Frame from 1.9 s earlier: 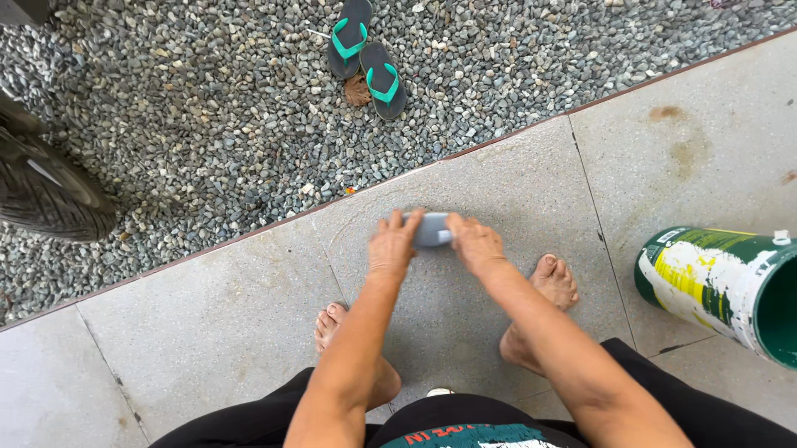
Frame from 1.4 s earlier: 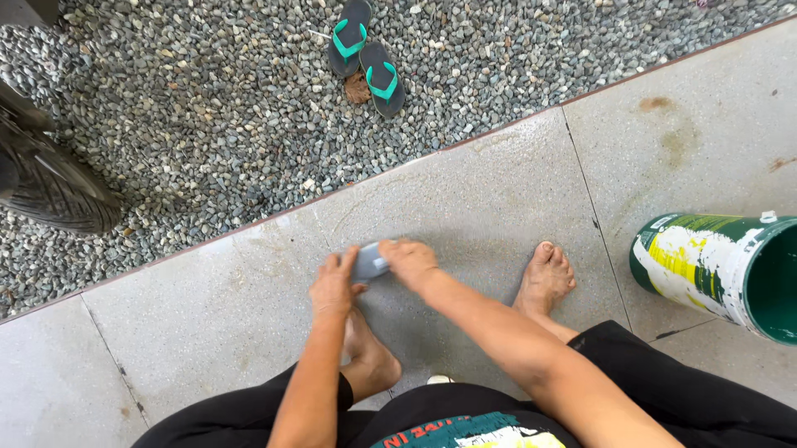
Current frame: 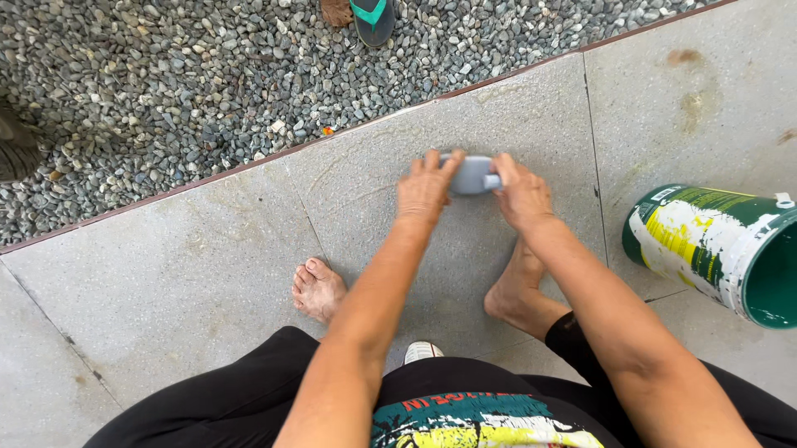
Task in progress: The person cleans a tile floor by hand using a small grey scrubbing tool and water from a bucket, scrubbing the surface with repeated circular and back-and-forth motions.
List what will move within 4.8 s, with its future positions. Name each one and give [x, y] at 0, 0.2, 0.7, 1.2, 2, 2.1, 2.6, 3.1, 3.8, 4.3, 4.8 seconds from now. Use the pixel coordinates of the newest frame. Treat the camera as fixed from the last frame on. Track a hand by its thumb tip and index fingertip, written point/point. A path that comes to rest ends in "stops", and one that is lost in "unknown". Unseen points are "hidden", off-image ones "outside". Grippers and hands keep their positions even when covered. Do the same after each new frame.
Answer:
grey scrub brush: [471, 175] [388, 154] [426, 134] [330, 232] [368, 261] [368, 262] [448, 257] [435, 232] [364, 218] [472, 216] [364, 187]
left hand: [449, 211]/[464, 157] [373, 194]/[374, 143] [411, 171]/[412, 114] [321, 267]/[316, 219] [359, 295]/[354, 250] [359, 294]/[355, 252] [430, 288]/[435, 240] [417, 263]/[420, 217] [356, 253]/[348, 205] [455, 249]/[462, 201] [362, 222]/[344, 175]
right hand: [494, 197]/[494, 177] [417, 169]/[411, 153] [453, 150]/[445, 127] [349, 237]/[346, 226] [391, 271]/[383, 253] [391, 271]/[381, 251] [468, 277]/[462, 257] [454, 256]/[453, 238] [385, 233]/[379, 213] [497, 234]/[493, 223] [390, 195]/[375, 173]

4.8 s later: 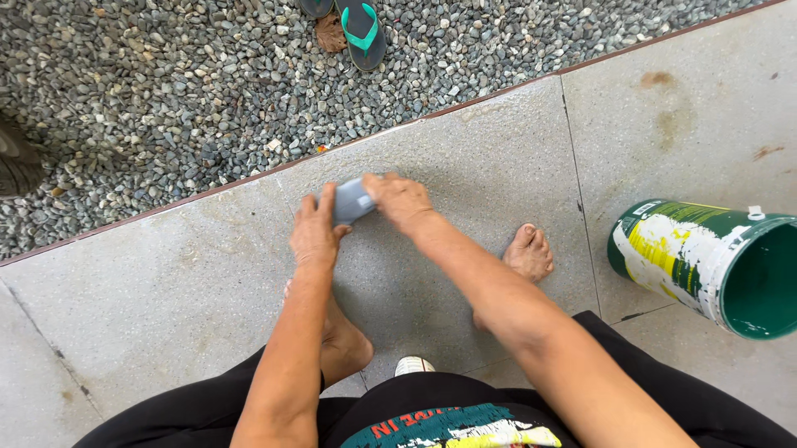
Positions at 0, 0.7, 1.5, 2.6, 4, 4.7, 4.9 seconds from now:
grey scrub brush: [352, 202] [351, 231] [348, 259] [389, 161] [440, 172] [445, 215] [391, 243]
left hand: [350, 236]/[333, 190] [351, 268]/[334, 225] [341, 294]/[331, 250] [372, 200]/[375, 151] [427, 210]/[427, 164] [430, 251]/[432, 206] [378, 278]/[377, 239]
right hand: [378, 209]/[363, 188] [376, 238]/[363, 216] [374, 275]/[366, 254] [411, 176]/[404, 155] [460, 184]/[459, 167] [461, 209]/[463, 209] [409, 252]/[403, 231]

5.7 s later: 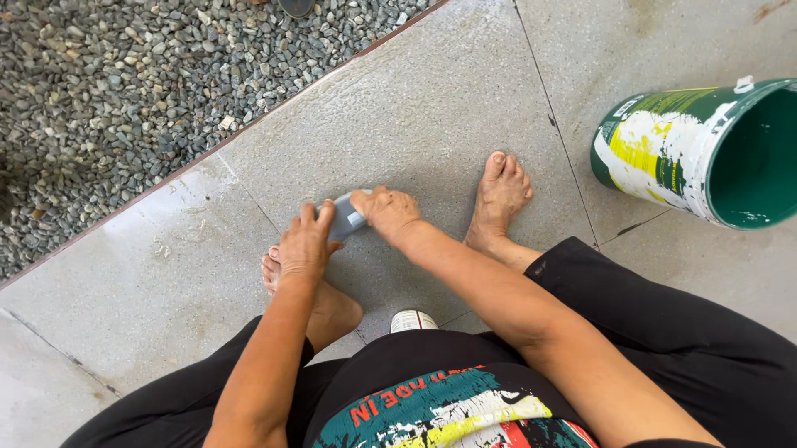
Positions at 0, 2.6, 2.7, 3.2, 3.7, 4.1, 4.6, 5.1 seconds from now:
grey scrub brush: [345, 217] [398, 214] [398, 221] [405, 227] [439, 191] [360, 229] [445, 183] [408, 192]
left hand: [343, 252]/[333, 207] [252, 343]/[262, 344] [242, 309]/[256, 310] [256, 403]/outside [362, 260]/[341, 218] [361, 264]/[339, 219] [432, 224]/[427, 175] [390, 230]/[390, 181]
right hand: [370, 219]/[355, 200] [419, 230]/[423, 207] [416, 235]/[424, 224] [431, 238]/[440, 230] [463, 199]/[475, 187] [385, 237]/[383, 225] [460, 180]/[465, 180] [425, 203]/[413, 189]

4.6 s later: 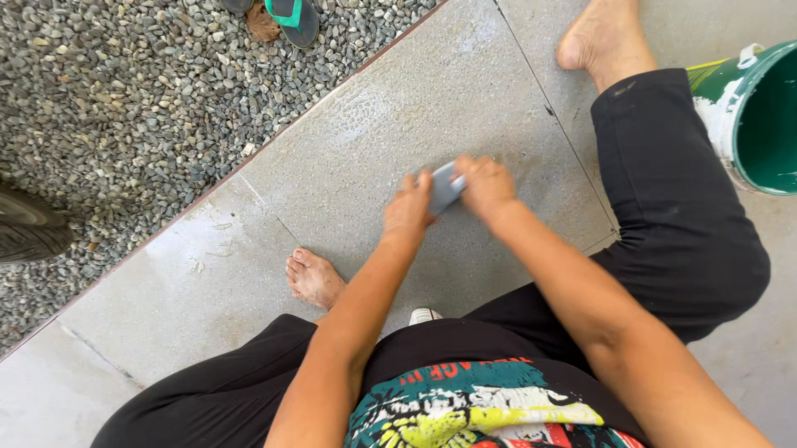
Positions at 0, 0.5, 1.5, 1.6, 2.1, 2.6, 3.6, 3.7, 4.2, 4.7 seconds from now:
grey scrub brush: [445, 187] [410, 198] [415, 146] [393, 178] [440, 177] [411, 211] [414, 211] [420, 206] [427, 186] [463, 154]
green, white and yellow bucket: [753, 119] [753, 119] [753, 119] [753, 119] [753, 119] outside [776, 173] stops
left hand: [436, 227]/[427, 181] [396, 236]/[393, 190] [411, 187]/[396, 135] [391, 218]/[378, 170] [424, 214]/[420, 164] [401, 249]/[389, 203] [404, 249]/[391, 203] [409, 244]/[399, 198] [421, 226]/[414, 186] [443, 191]/[442, 147]
right hand: [458, 182]/[463, 182] [427, 207]/[414, 195] [424, 144]/[431, 136] [411, 175]/[411, 172] [452, 188]/[449, 172] [734, 189]/[753, 160] [429, 237]/[425, 197] [430, 229]/[428, 198] [453, 182]/[444, 178] [481, 156]/[479, 154]

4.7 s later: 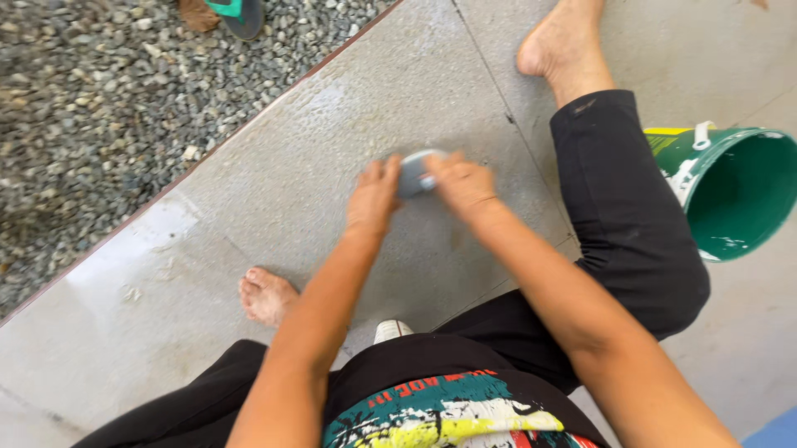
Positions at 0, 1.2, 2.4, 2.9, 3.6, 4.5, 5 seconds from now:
grey scrub brush: [418, 174] [384, 217] [356, 219] [349, 203] [392, 244] [372, 194] [397, 206]
left hand: [399, 211]/[396, 166] [378, 254]/[368, 212] [344, 254]/[336, 210] [347, 242]/[332, 197] [383, 277]/[383, 229] [369, 234]/[356, 184] [390, 241]/[388, 188]
right hand: [436, 177]/[435, 175] [405, 218]/[410, 215] [381, 231]/[375, 221] [366, 200]/[371, 197] [415, 253]/[418, 247] [395, 198]/[395, 192] [422, 214]/[422, 207]

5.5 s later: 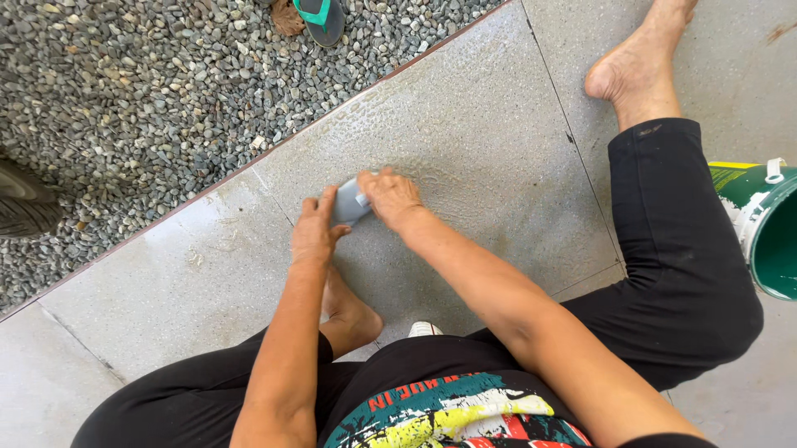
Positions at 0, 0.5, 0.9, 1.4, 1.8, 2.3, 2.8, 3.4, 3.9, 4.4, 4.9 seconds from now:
grey scrub brush: [351, 202] [437, 203] [397, 209] [369, 221] [395, 204] [325, 194] [508, 136] [449, 166] [395, 217] [476, 227] [394, 237]
left hand: [351, 237]/[337, 190] [426, 238]/[430, 189] [393, 244]/[385, 197] [358, 259]/[355, 216] [383, 240]/[381, 197] [331, 228]/[309, 187] [487, 166]/[491, 121] [430, 202]/[434, 153] [393, 253]/[379, 219] [458, 255]/[460, 220] [386, 271]/[379, 240]
right hand: [371, 206]/[370, 192] [459, 214]/[461, 206] [422, 210]/[418, 206] [389, 236]/[387, 229] [420, 216]/[412, 202] [343, 179]/[347, 185] [516, 135]/[523, 131] [468, 173]/[467, 170] [410, 213]/[411, 211] [495, 241]/[486, 226] [411, 241]/[406, 234]

